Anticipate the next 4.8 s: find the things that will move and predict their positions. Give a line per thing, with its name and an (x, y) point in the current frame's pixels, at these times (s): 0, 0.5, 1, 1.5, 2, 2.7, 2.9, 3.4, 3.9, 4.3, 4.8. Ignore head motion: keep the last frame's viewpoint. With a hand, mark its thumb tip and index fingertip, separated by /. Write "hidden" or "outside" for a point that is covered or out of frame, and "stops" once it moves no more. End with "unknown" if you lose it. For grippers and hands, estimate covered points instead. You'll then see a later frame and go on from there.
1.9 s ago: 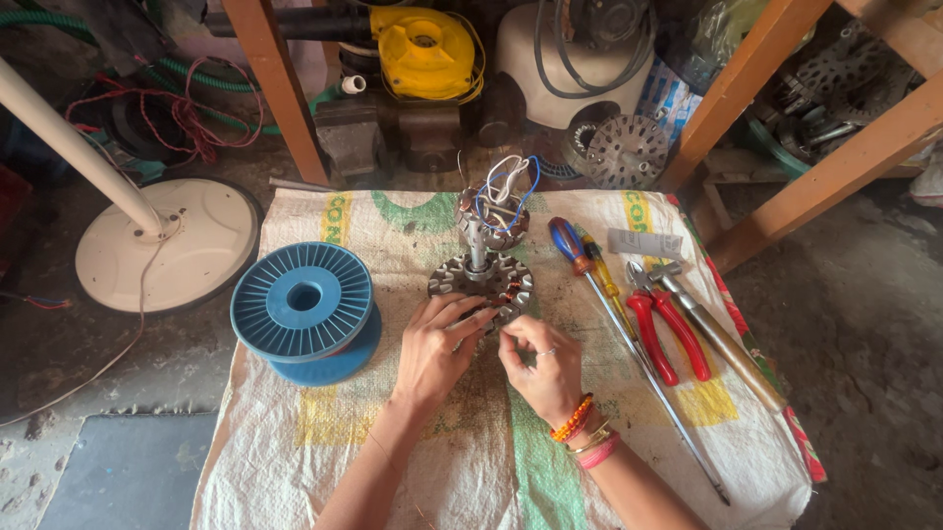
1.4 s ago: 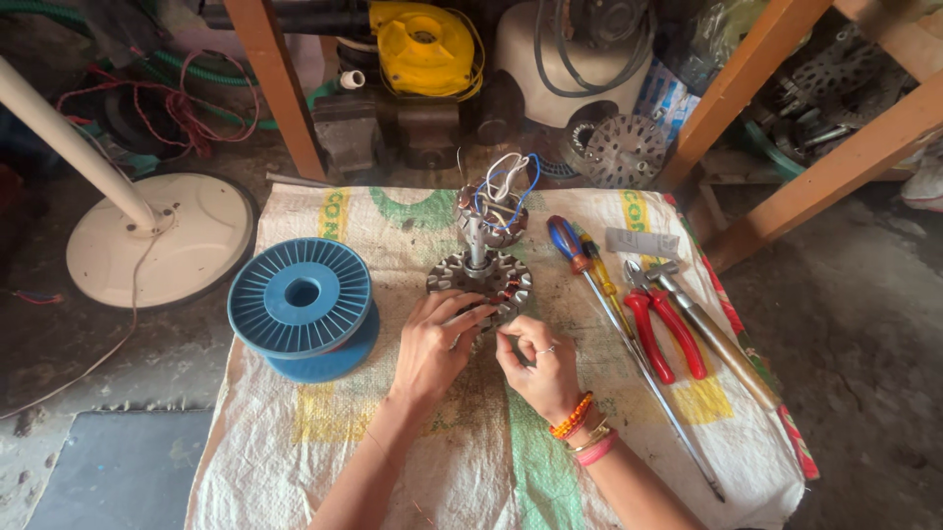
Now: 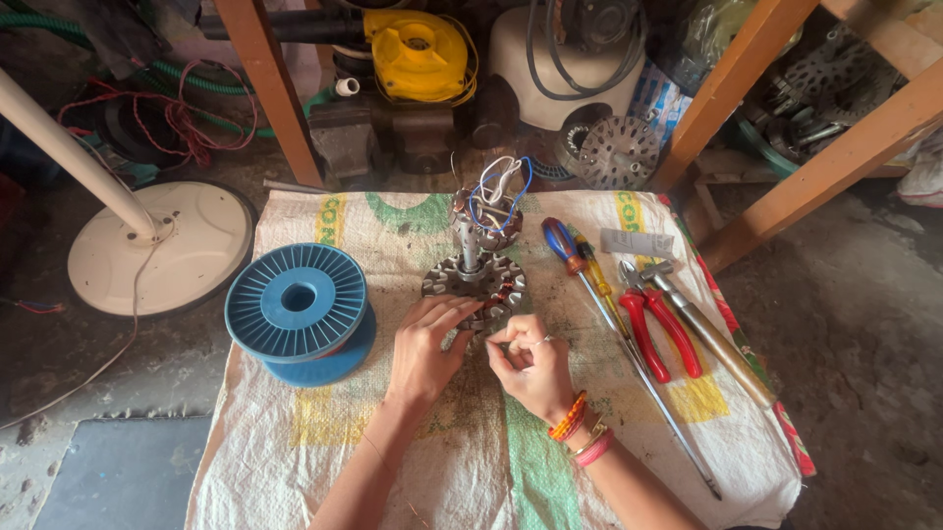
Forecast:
thin copper wire: (486, 337) (484, 334) (540, 313) (527, 308) (511, 303) hidden hidden hidden (534, 314) (519, 309) (500, 303)
right hand: (492, 345)/(508, 331) (492, 341)/(502, 339) (544, 316)/(552, 313) (530, 319)/(539, 282) (522, 318)/(521, 297) (498, 347)/(498, 320) (531, 325)/(545, 290) (523, 318)/(535, 274) (542, 315)/(554, 308) (560, 299)/(579, 273) (512, 321)/(506, 296)

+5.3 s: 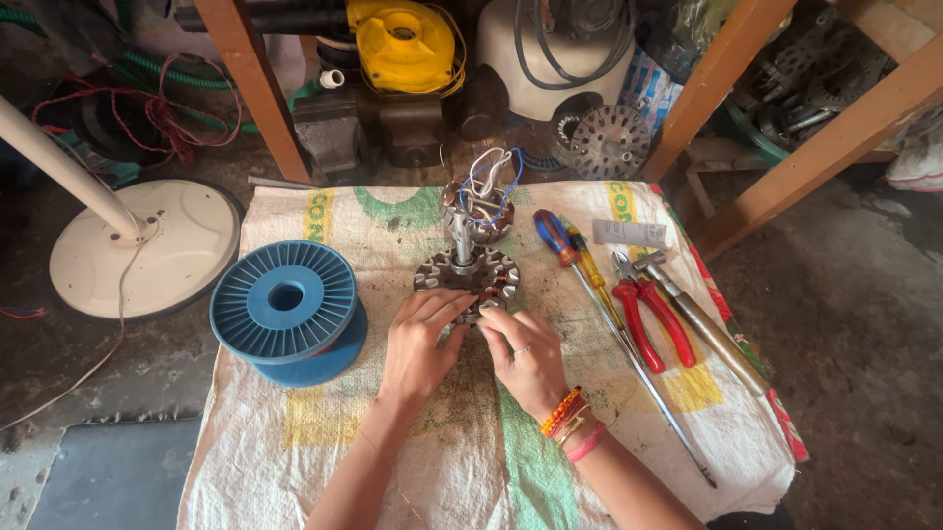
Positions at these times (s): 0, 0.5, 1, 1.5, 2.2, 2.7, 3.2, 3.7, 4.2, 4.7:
thin copper wire: (480, 318) (539, 295) (532, 298) (539, 293) (505, 306) (480, 315) (485, 330) (483, 333) (536, 302) hidden
right hand: (485, 326)/(489, 307) (547, 301)/(573, 278) (543, 305)/(570, 296) (563, 300)/(589, 301) (515, 314)/(501, 278) (486, 326)/(492, 304) (490, 338)/(499, 315) (488, 339)/(494, 329) (539, 307)/(557, 293) (589, 296)/(603, 272)

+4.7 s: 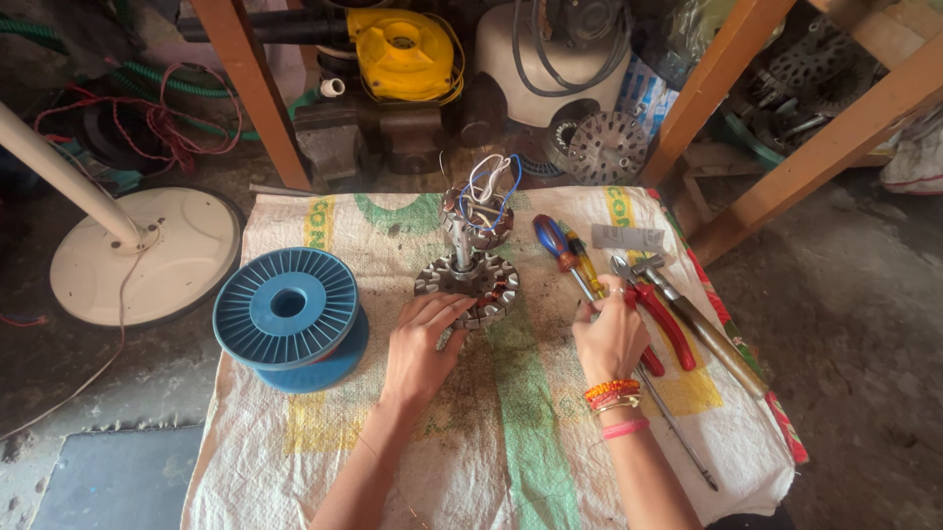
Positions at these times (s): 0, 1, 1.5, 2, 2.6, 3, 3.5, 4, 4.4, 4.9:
yellow-handled screwdriver: (588, 271) (592, 249) (79, 383) hidden hidden hidden hidden hidden hidden hidden
right hand: (589, 301)/(602, 277) (599, 263)/(599, 230) (364, 440)/(352, 324) (493, 304)/(491, 266) (507, 324)/(510, 281) (500, 323)/(500, 292) (505, 345)/(494, 301) (575, 295)/(600, 282) (507, 311)/(502, 274) (500, 316)/(506, 282)

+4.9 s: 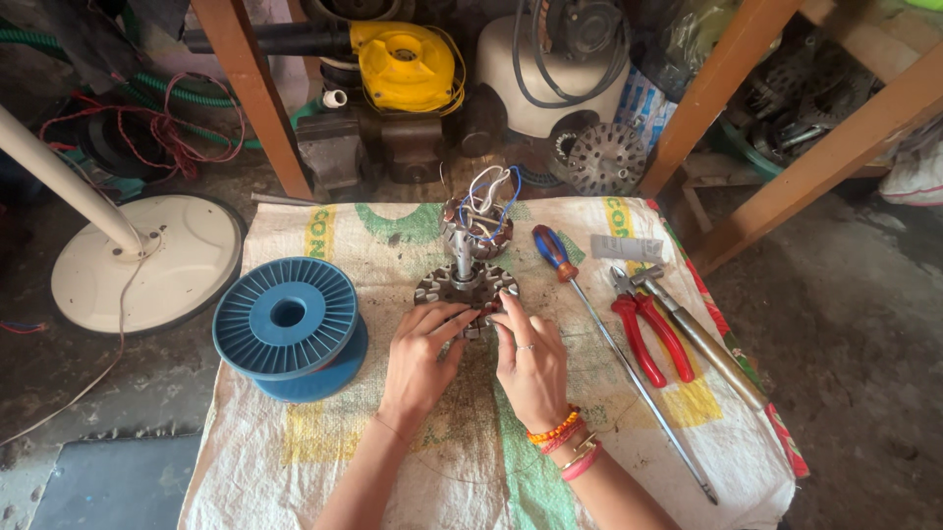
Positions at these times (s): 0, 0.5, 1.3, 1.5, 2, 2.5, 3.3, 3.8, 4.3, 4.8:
thin copper wire: hidden hidden (552, 296) hidden hidden hidden hidden (538, 308) hidden hidden
right hand: (500, 325)/(506, 292) (496, 346)/(506, 305) (563, 308)/(595, 277) (526, 319)/(538, 272) (516, 328)/(510, 302) (499, 328)/(491, 299) (485, 350)/(476, 325) (550, 313)/(556, 306) (541, 318)/(539, 278) (493, 332)/(495, 300)

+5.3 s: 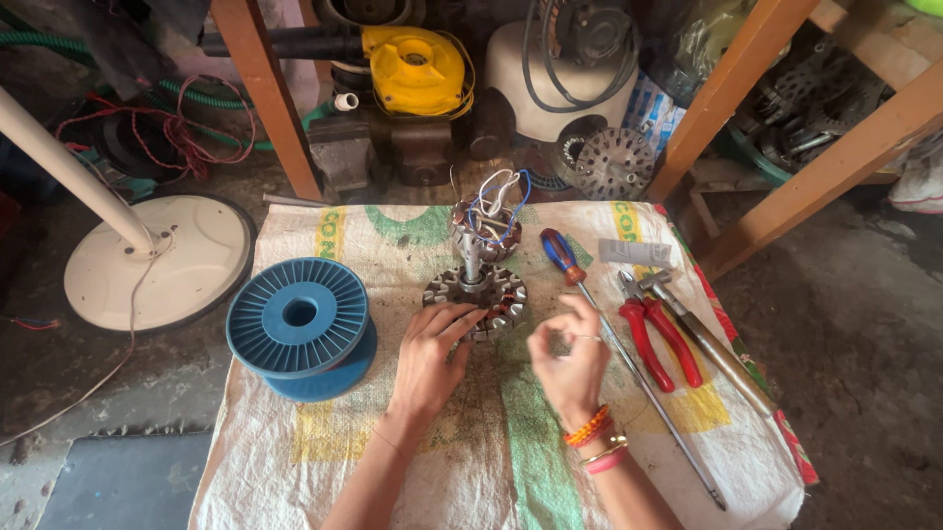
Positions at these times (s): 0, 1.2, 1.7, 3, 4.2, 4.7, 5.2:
right hand: (535, 328)/(561, 296) (540, 327)/(563, 314) (567, 315)/(593, 272) (522, 330)/(550, 293) (511, 326)/(513, 298) (515, 339)/(524, 320) (544, 321)/(561, 313)

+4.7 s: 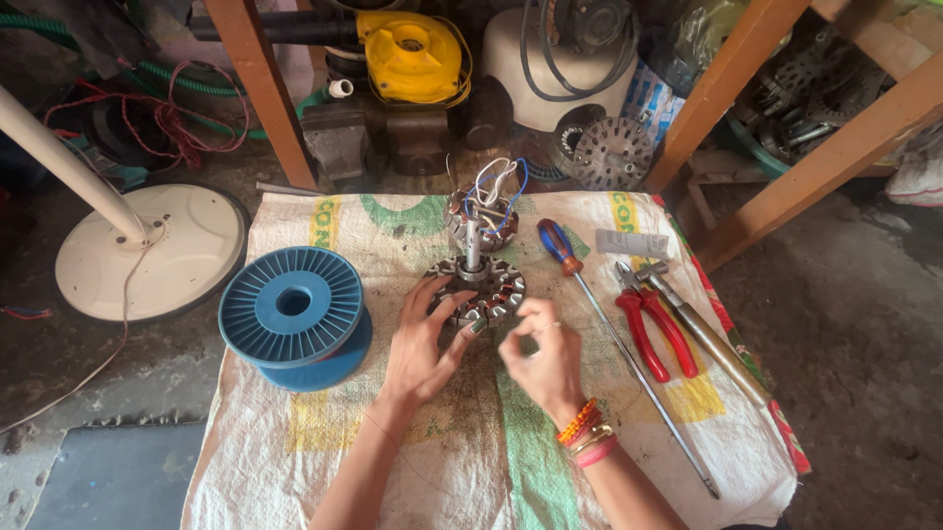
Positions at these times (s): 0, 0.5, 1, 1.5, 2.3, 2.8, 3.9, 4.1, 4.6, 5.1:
right hand: (511, 330)/(521, 311) (540, 312)/(558, 304) (547, 304)/(562, 297) (536, 300)/(545, 294) (576, 301)/(582, 300) (519, 318)/(501, 283) (538, 318)/(552, 287) (543, 310)/(558, 288) (531, 303)/(542, 284) (538, 308)/(548, 294)

